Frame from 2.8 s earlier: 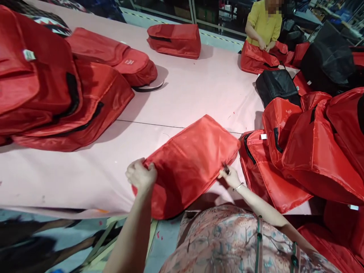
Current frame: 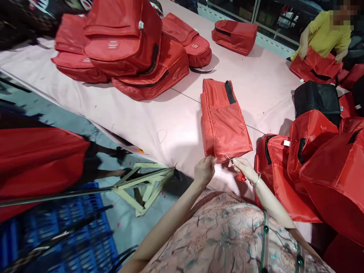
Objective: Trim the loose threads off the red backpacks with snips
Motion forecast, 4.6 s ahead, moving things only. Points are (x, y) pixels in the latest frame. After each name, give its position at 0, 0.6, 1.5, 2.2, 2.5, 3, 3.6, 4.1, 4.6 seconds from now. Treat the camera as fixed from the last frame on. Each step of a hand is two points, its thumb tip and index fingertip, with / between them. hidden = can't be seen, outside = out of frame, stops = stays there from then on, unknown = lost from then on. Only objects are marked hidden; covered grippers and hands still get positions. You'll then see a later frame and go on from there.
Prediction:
red backpack: (225, 121) (224, 120) (222, 121) (218, 131) stops
black thread snips with red tie: (231, 162) (223, 158) (252, 145) (252, 168) (251, 169) (248, 164) (253, 159) stops
left hand: (214, 160)/(214, 162) (215, 166)/(219, 167) (209, 154)/(212, 150) (232, 162)/(234, 160) (239, 162)/(240, 161) (238, 158)/(239, 160) (236, 155)/(237, 158) (236, 153)/(236, 150) (212, 158)/(211, 144)
right hand: (234, 160)/(230, 167) (226, 155)/(224, 166) (249, 145)/(251, 138) (252, 169)/(251, 170) (250, 170)/(251, 171) (246, 165)/(248, 164) (253, 158)/(254, 163) (246, 157)/(247, 159) (245, 158)/(247, 160)

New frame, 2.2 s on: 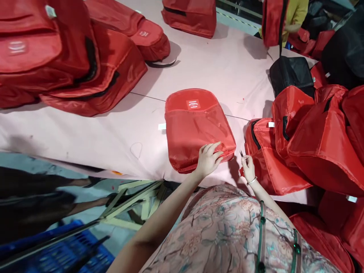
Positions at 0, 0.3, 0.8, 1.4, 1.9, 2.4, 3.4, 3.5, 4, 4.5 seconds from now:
red backpack: (198, 129) (198, 129) (198, 128) (198, 127) (198, 126) (199, 127) (209, 130) (206, 129) (204, 121) (210, 119)
black thread snips with red tie: (243, 157) (242, 159) (238, 155) (242, 149) (240, 145) (241, 146) (228, 161) (228, 158) (239, 130) (225, 156)
left hand: (222, 157)/(223, 154) (229, 154)/(229, 154) (227, 151)/(228, 152) (223, 149)/(226, 152) (224, 147)/(223, 144) (199, 159)/(194, 144) (179, 132)/(176, 128) (178, 135)/(175, 132) (187, 157)/(193, 151) (213, 153)/(213, 154)
right hand: (243, 158)/(243, 159) (241, 160)/(242, 160) (236, 156)/(238, 155) (242, 148)/(243, 152) (234, 148)/(236, 150) (233, 149)/(236, 151) (218, 167)/(228, 152) (217, 165)/(228, 151) (235, 130)/(238, 127) (224, 159)/(224, 157)

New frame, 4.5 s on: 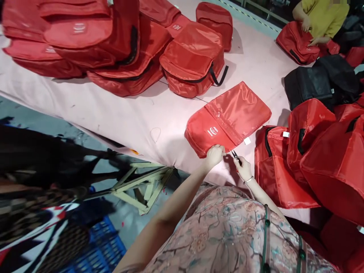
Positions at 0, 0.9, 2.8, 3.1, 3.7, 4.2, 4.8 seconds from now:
red backpack: (229, 119) (231, 119) (240, 133) (240, 132) (240, 133) (240, 133) (226, 121)
black thread snips with red tie: (237, 158) (234, 153) (215, 140) (213, 138) (216, 142) (216, 144) (265, 155)
left hand: (225, 152)/(225, 153) (227, 147)/(224, 150) (210, 143)/(208, 146) (211, 143)/(208, 146) (211, 143)/(211, 146) (210, 142)/(210, 145) (201, 128)/(203, 125)
right hand: (235, 160)/(235, 158) (235, 155)/(235, 156) (213, 140)/(213, 139) (213, 140)/(213, 141) (218, 145)/(219, 142) (218, 145)/(218, 144) (265, 158)/(265, 154)

